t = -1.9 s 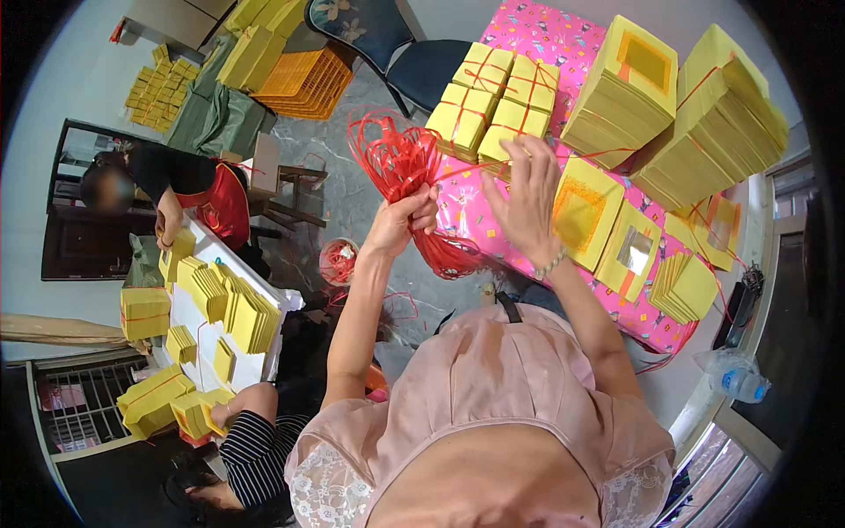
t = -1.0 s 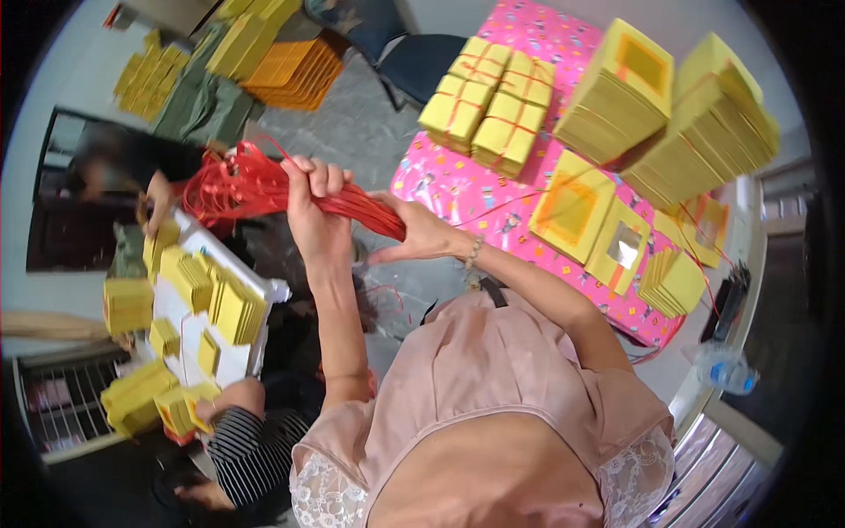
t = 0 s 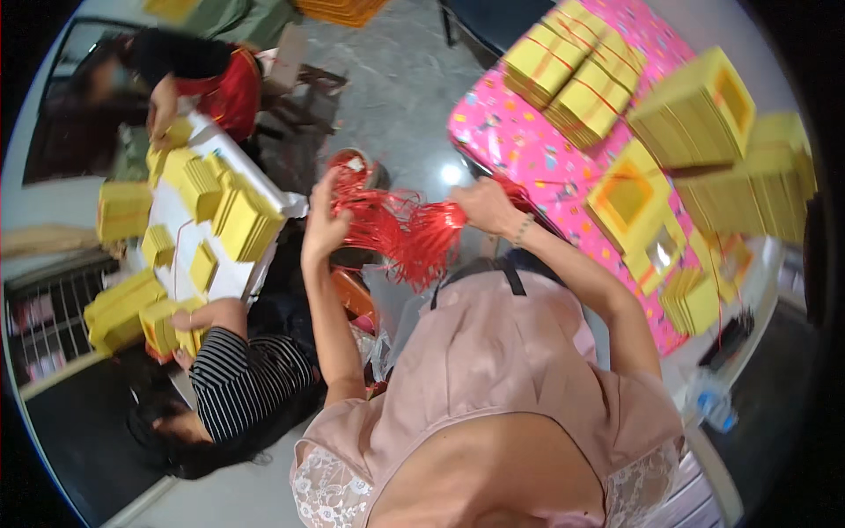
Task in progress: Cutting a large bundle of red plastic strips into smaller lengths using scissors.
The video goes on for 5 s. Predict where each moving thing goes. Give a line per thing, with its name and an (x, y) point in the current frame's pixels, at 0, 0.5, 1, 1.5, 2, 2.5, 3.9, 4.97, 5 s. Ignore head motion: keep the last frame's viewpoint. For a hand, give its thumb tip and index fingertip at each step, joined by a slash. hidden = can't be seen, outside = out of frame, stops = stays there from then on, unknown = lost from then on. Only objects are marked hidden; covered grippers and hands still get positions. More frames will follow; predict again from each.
bundle of red plastic strips: (412, 231) (465, 213) (456, 171) (460, 187) (469, 172) (424, 124) (277, 175) (288, 181) (289, 181)
left hand: (346, 211)/(339, 171) (488, 202)/(498, 215) (461, 176)/(460, 187) (449, 249)/(455, 258) (416, 298)/(412, 279) (389, 161)/(414, 121) (278, 159)/(289, 157) (293, 172)/(305, 171) (294, 172)/(306, 172)
right hand: (449, 207)/(463, 202) (415, 249)/(421, 244) (476, 242)/(474, 214) (460, 136)/(461, 145) (482, 89)/(479, 104) (401, 131)/(414, 165) (298, 116)/(310, 128) (229, 156)/(229, 154) (230, 156)/(230, 154)

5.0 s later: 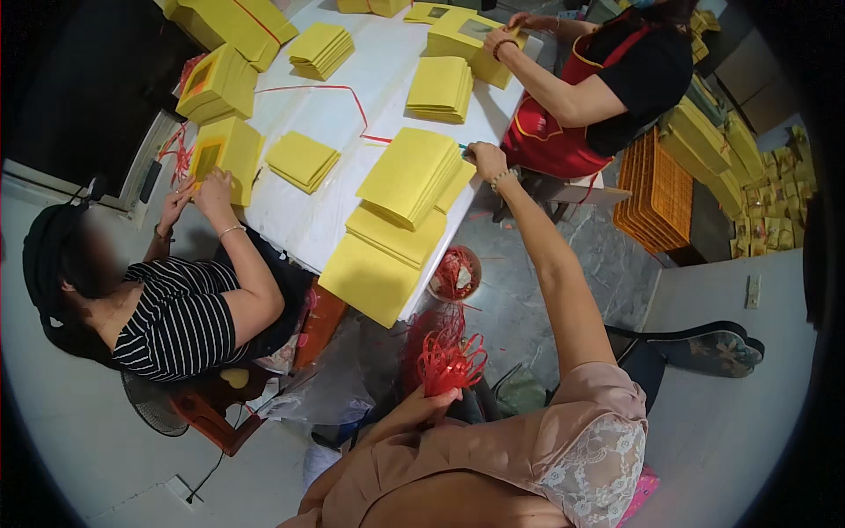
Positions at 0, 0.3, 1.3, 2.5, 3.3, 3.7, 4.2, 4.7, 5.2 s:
bundle of red plastic strips: (445, 367) (440, 364) (491, 413) (512, 503) (513, 508) (513, 513) outside outside outside
teal-handled scissors: (466, 149) (469, 154) (534, 455) outside outside outside outside outside outside
left hand: (456, 390)/(457, 392) (450, 389)/(451, 392) (492, 424)/(485, 431) (517, 509)/(509, 510) (513, 515)/(506, 514) (512, 520)/(505, 519) outside outside outside
right hand: (468, 158)/(470, 155) (470, 161)/(473, 156) (515, 459)/(531, 444) outside outside/(488, 527) outside outside outside outside

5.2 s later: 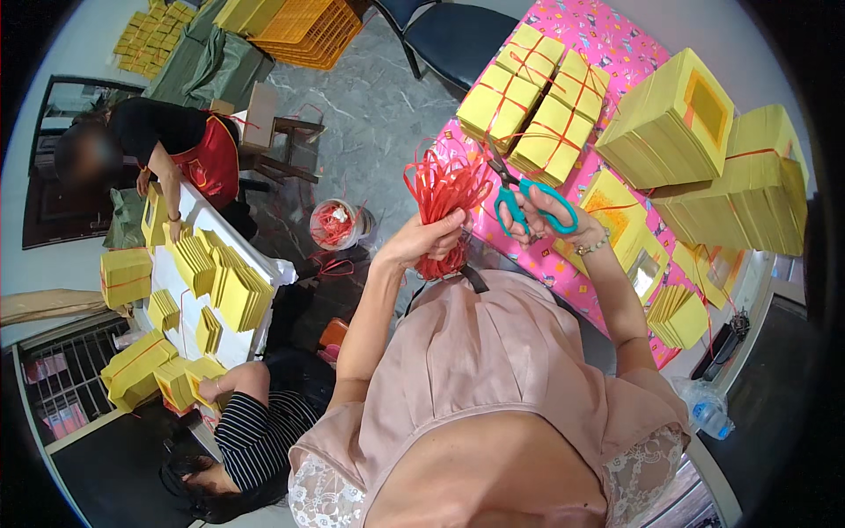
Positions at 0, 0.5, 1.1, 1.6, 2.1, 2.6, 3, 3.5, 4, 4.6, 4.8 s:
teal-handled scissors: (518, 193) (513, 195) (526, 230) (520, 246) (516, 238) (526, 232) (526, 238) (514, 257) (505, 240) (499, 242) (497, 245)
left hand: (461, 210)/(465, 226) (456, 214)/(464, 233) (443, 199)/(450, 235) (432, 191)/(460, 222) (442, 193)/(468, 228) (457, 206)/(474, 246) (456, 209)/(470, 250) (458, 204)/(459, 229) (465, 207)/(462, 232) (472, 211)/(472, 226) (471, 214)/(473, 223)
right hand: (534, 189)/(510, 226) (531, 185)/(519, 232) (553, 230)/(526, 270) (541, 250)/(523, 283) (542, 242)/(519, 276) (550, 237)/(528, 266) (551, 245)/(531, 275) (533, 266)/(515, 289) (516, 234)/(502, 270) (501, 247)/(494, 273) (494, 249)/(488, 274)

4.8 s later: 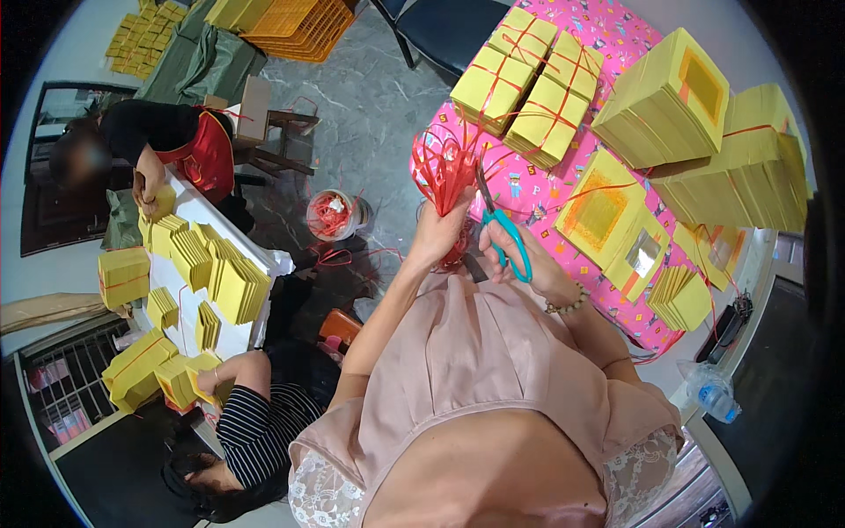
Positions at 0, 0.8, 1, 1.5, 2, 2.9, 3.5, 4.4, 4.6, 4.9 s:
bundle of red plastic strips: (446, 189) (439, 188) (434, 189) (435, 189) (435, 190) (421, 200) (414, 195) stops
teal-handled scissors: (495, 220) (496, 214) (506, 218) (487, 231) (485, 223) (495, 234) (479, 241) (473, 236) (476, 235) (479, 231)
left hand: (468, 191)/(470, 201) (442, 182)/(469, 207) (431, 174)/(468, 205) (452, 185)/(445, 219) (456, 187)/(448, 214) (447, 198)/(452, 206) (419, 194)/(440, 214) (429, 200)/(453, 216) (427, 200)/(448, 218) (417, 201)/(436, 221)
right hand: (492, 224)/(487, 251) (497, 219)/(492, 250) (514, 216)/(501, 252) (493, 231)/(491, 265) (487, 227)/(489, 259) (500, 242)/(495, 270) (486, 246)/(485, 279) (467, 247)/(475, 269) (474, 244)/(480, 268) (485, 230)/(482, 264)

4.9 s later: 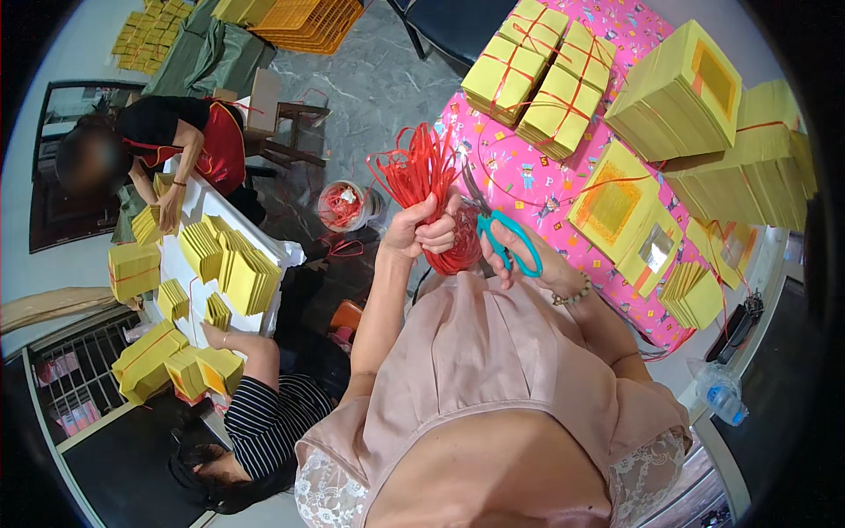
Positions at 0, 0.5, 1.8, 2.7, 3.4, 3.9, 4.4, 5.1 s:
left hand: (427, 191)/(448, 211) (428, 192)/(449, 212) (437, 213)/(443, 216) (426, 212)/(431, 216) (432, 213)/(436, 221) (428, 213)/(435, 218) (430, 213)/(437, 219) (423, 205)/(432, 212)
right hand: (497, 221)/(494, 255) (494, 223)/(491, 263) (509, 223)/(503, 261) (493, 237)/(499, 269) (493, 230)/(499, 267) (495, 232)/(494, 268) (515, 208)/(481, 269) (494, 255)/(494, 260)

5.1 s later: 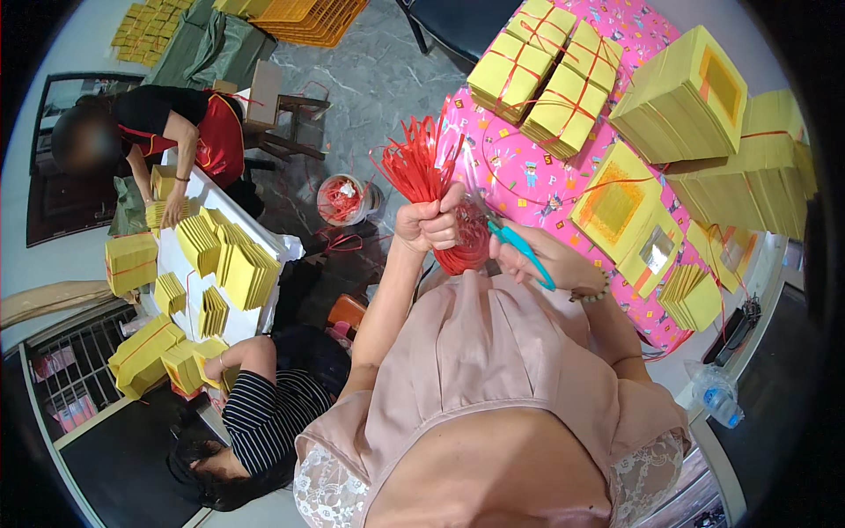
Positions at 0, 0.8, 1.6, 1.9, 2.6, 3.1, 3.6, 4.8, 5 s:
bundle of red plastic strips: (425, 187) (432, 192) (434, 189) (427, 189) (440, 184) (445, 187) stops
teal-handled scissors: (503, 235) (494, 228) (493, 226) (506, 232) (500, 230) (498, 227) (491, 231) (488, 224) (490, 222)
left hand: (429, 202)/(438, 209) (443, 208)/(447, 216) (442, 205)/(447, 212) (433, 205)/(442, 211) (444, 183)/(474, 201) (448, 185)/(467, 216) (459, 188)/(467, 221) (463, 196)/(468, 209) (448, 193)/(458, 223)
right hand: (501, 254)/(500, 259) (495, 235)/(493, 260) (510, 225)/(494, 268) (527, 233)/(511, 271) (503, 237)/(508, 268) (500, 232)/(503, 263) (488, 232)/(483, 262) (490, 233)/(492, 262) (496, 226)/(494, 257)

